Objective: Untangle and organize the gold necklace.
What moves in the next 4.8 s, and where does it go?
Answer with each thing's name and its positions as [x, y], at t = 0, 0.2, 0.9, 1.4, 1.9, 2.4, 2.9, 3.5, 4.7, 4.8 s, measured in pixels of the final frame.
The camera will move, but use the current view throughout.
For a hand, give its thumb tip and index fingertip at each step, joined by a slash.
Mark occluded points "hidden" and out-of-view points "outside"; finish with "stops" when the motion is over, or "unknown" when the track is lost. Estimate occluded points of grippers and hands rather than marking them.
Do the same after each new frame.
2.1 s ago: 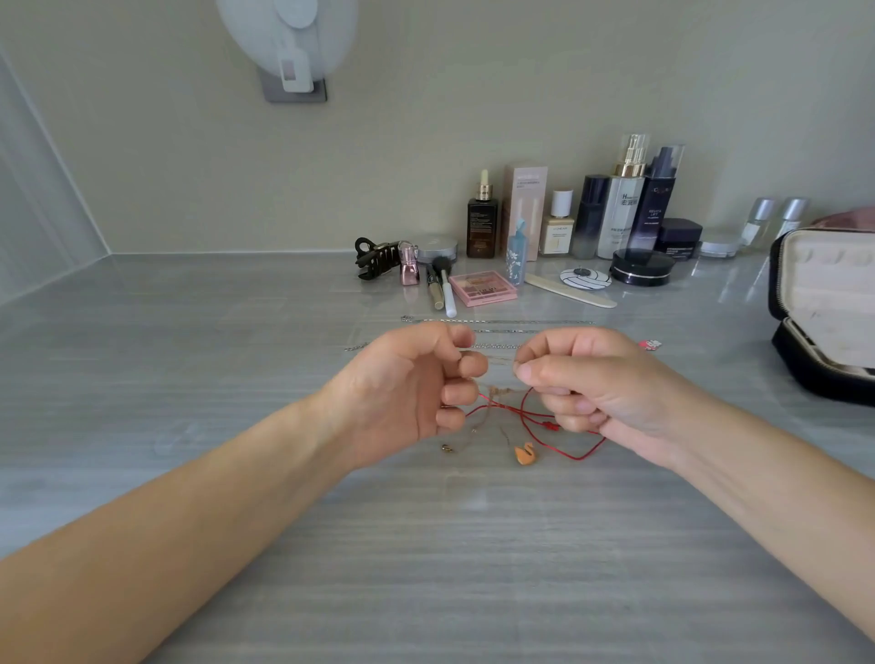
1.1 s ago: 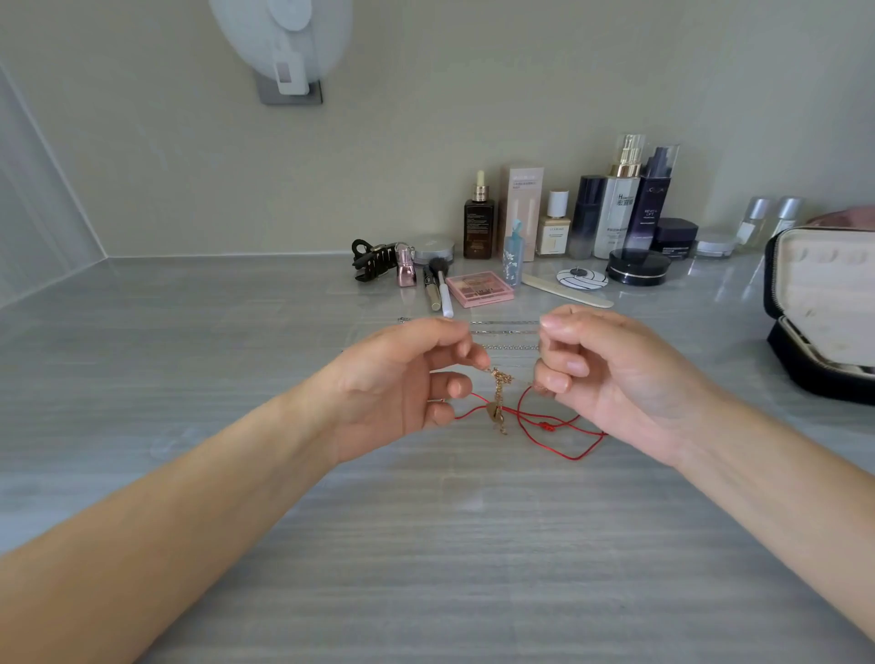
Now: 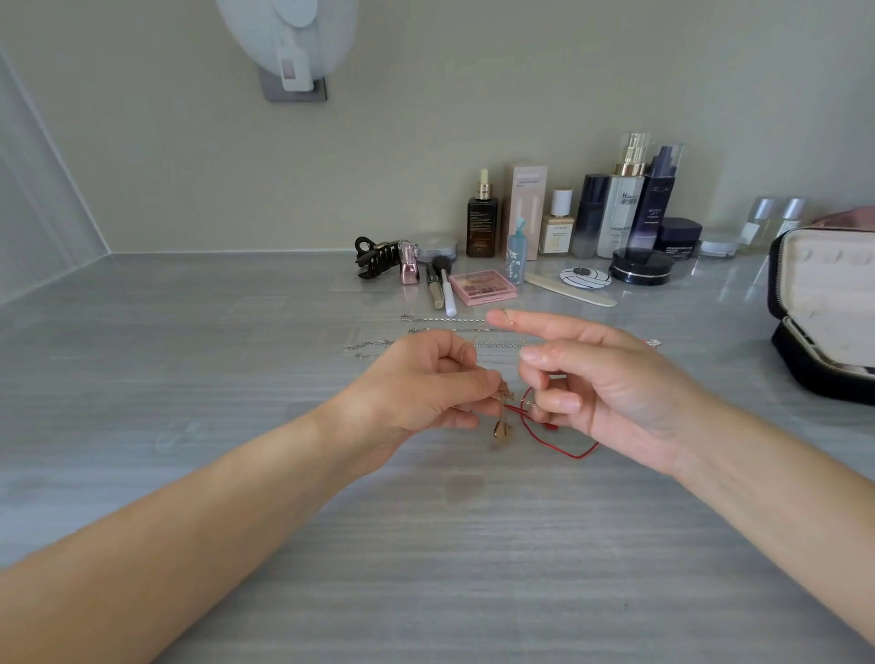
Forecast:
gold necklace with black pendant: [505, 400] [511, 404] [517, 424] [503, 328] [506, 333] [486, 386] [472, 453] [522, 377] [467, 370] [462, 376]
left hand: [502, 378]/[482, 364] [501, 378]/[485, 368] [519, 392]/[534, 377] [472, 310]/[468, 336] [467, 317]/[461, 340] [447, 367]/[434, 398] [447, 370]/[400, 415] [481, 335]/[515, 337] [474, 312]/[478, 321] [476, 313]/[473, 317]
right hand: [516, 365]/[476, 321] [511, 361]/[478, 322] [516, 353]/[480, 329] [525, 334]/[567, 371] [544, 331]/[546, 350] [526, 366]/[521, 382] [575, 440]/[569, 432] [530, 334]/[531, 331] [477, 305]/[487, 302] [477, 306]/[487, 303]

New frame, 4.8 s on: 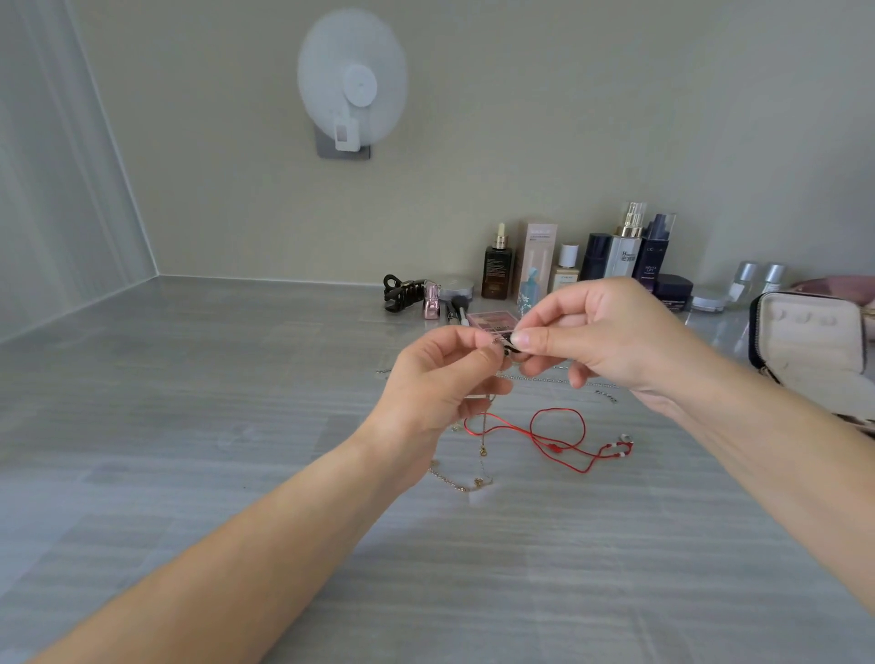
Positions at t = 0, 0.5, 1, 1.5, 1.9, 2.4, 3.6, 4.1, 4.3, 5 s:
gold necklace with black pendant: [491, 394] [485, 407] [494, 394] [485, 396] [508, 394] [497, 400] [473, 392] [479, 394] [489, 457] [492, 319]
left hand: [504, 345]/[502, 348] [511, 348]/[504, 342] [492, 351]/[496, 355] [498, 350]/[496, 358] [497, 357]/[509, 350] [514, 368]/[503, 371] [487, 340]/[487, 360] [485, 339]/[480, 369] [468, 322]/[453, 369] [494, 336]/[489, 367]
right hand: [506, 339]/[514, 338] [503, 337]/[510, 336] [496, 343]/[507, 346] [525, 332]/[521, 333] [519, 339]/[512, 339] [524, 337]/[520, 340] [533, 321]/[534, 326] [537, 323]/[531, 331] [535, 329]/[534, 336] [529, 223]/[525, 227]

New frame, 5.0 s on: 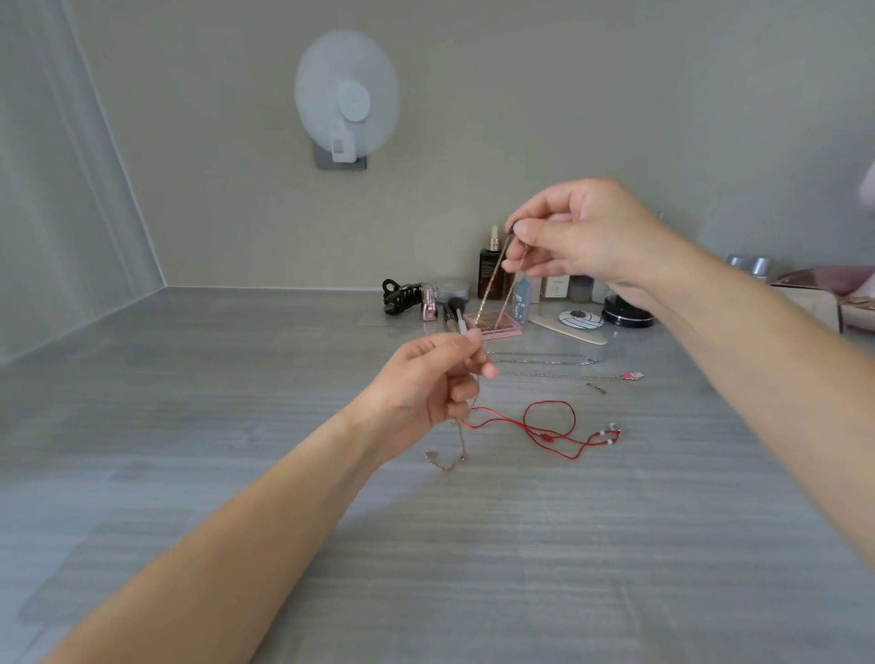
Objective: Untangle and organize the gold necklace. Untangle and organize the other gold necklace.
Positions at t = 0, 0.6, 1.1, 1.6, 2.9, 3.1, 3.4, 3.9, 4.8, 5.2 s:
gold necklace with black pendant: [479, 318] [478, 291] [484, 371] [488, 396] stops
gold necklace with gold pendant: [453, 413] [453, 413] [453, 413] [453, 413] [453, 413] [453, 413] [457, 413] [458, 421] [465, 391] [469, 381]
red cord necklace: [544, 433] [544, 433] [544, 433] [544, 433] [544, 433] [544, 433] [523, 425] [544, 447] stops
left hand: [483, 334]/[479, 362] [411, 301]/[411, 329] [395, 350]/[401, 371] [401, 367]/[386, 385] [385, 366]/[393, 358] [465, 403]/[473, 395] [442, 403]/[443, 396] [442, 409]/[440, 404] [467, 363]/[459, 358] [484, 369]/[483, 362]
right hand: [512, 228]/[507, 233] [601, 235]/[593, 236] [580, 348]/[581, 347] [569, 382]/[575, 383] [560, 388]/[563, 392] [545, 409]/[546, 412] [521, 443]/[538, 433] [565, 475]/[582, 470] [443, 393]/[460, 368] [484, 364]/[482, 354]

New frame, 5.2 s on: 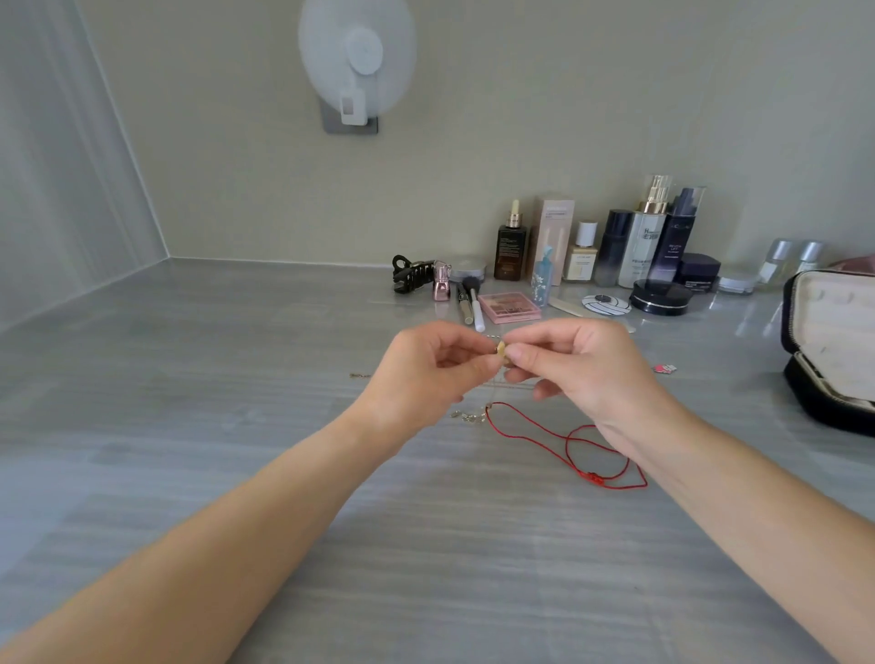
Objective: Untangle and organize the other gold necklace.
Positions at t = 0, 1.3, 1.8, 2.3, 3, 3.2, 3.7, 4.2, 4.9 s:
gold necklace with gold pendant: [489, 376] [508, 356] [501, 365] [496, 360] [511, 327] [520, 295] [504, 310] [518, 355] [518, 382]
red cord necklace: [569, 446] [562, 436] [562, 436] [562, 427] [500, 444] [499, 433] [495, 426] [495, 429] [506, 443]
left hand: [501, 357]/[500, 349] [482, 327]/[483, 345] [495, 351]/[482, 371] [456, 302]/[457, 326] [470, 329]/[465, 360] [457, 315]/[456, 337] [439, 302]/[437, 329] [481, 354]/[491, 363] [502, 391]/[512, 397]
right hand: [502, 351]/[500, 340] [541, 315]/[546, 331] [545, 318]/[552, 335] [547, 332]/[549, 350] [599, 278]/[589, 303] [623, 264]/[614, 280] [604, 302]/[593, 323] [562, 310]/[555, 334] [521, 341]/[519, 366]

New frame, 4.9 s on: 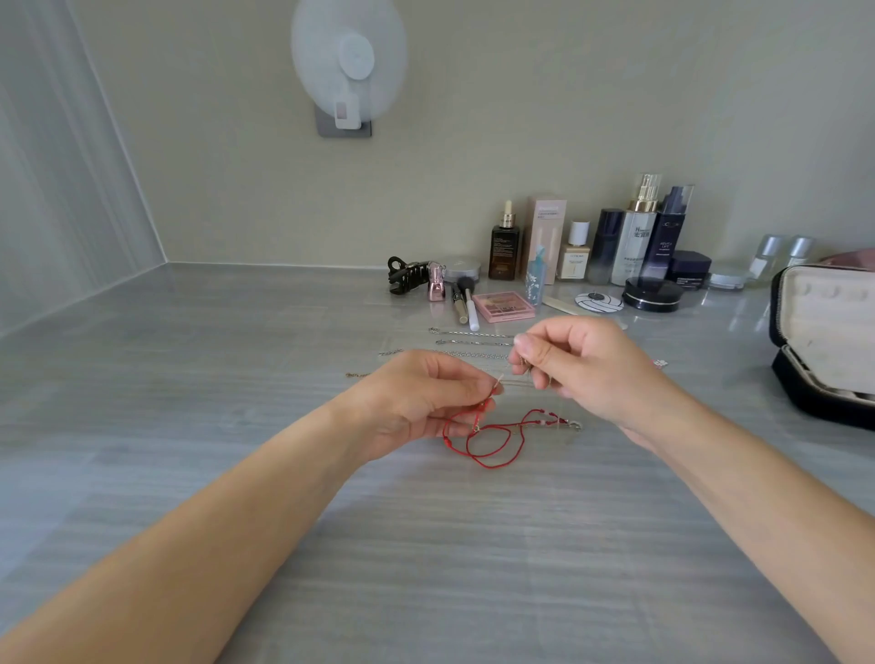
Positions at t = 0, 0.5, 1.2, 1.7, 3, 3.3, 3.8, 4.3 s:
gold necklace with gold pendant: [509, 378] [508, 350] [541, 377] [527, 400] [500, 309] [494, 370] [482, 401] [501, 401]
red cord necklace: [495, 435] [489, 432] [460, 447] [458, 444] [458, 444] [458, 444] [458, 444] [466, 458]
left hand: [493, 387]/[503, 393] [465, 375]/[472, 367] [462, 378]/[474, 359] [490, 377]/[505, 374] [432, 318]/[431, 338] [410, 364]/[397, 380] [401, 375]/[371, 381] [504, 435]/[494, 415]
right hand: [511, 337]/[509, 362] [537, 307]/[531, 334] [537, 318]/[531, 342] [511, 364]/[514, 374] [613, 279]/[617, 286] [585, 365]/[595, 367] [569, 403]/[589, 408] [505, 436]/[501, 427]

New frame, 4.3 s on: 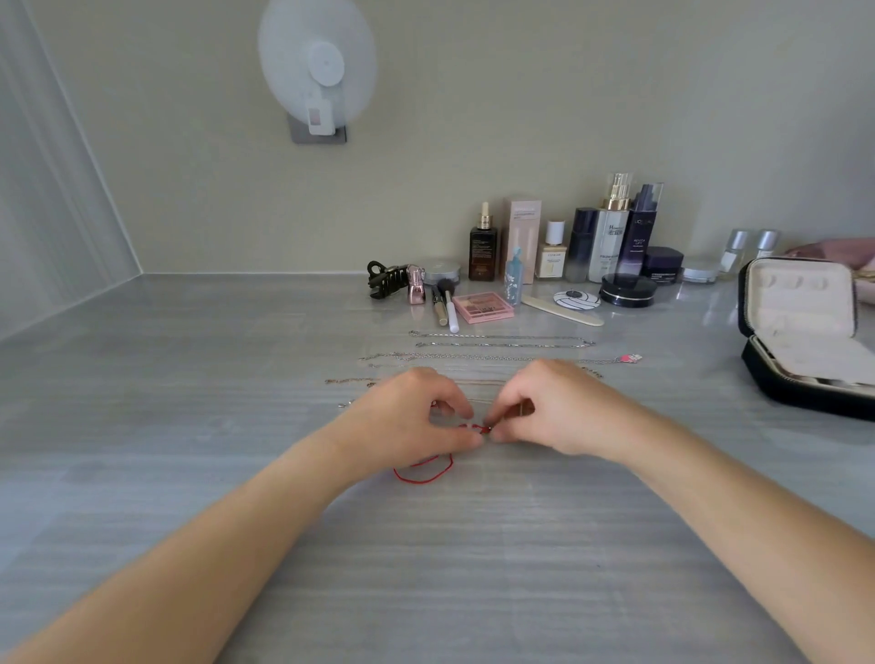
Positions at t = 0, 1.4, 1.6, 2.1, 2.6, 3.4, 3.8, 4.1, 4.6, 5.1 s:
red cord necklace: [437, 459] [522, 324] [534, 291] [549, 244] [569, 240] [589, 280] [586, 289] [591, 303] [606, 284] [601, 295]
left hand: [482, 434]/[473, 415] [490, 313]/[496, 344] [489, 300]/[506, 337] [505, 266]/[497, 292] [501, 244]/[508, 285] [548, 309]/[556, 313] [556, 318]/[558, 326] [551, 316]/[554, 326] [518, 295]/[520, 307] [581, 323]/[589, 325]
right hand: [483, 435]/[479, 427] [513, 346]/[510, 345] [522, 318]/[523, 321] [558, 303]/[561, 314] [582, 312]/[589, 321] [562, 320]/[569, 323] [571, 323]/[565, 320] [580, 326]/[584, 333] [599, 299]/[598, 311] [569, 304]/[573, 310]

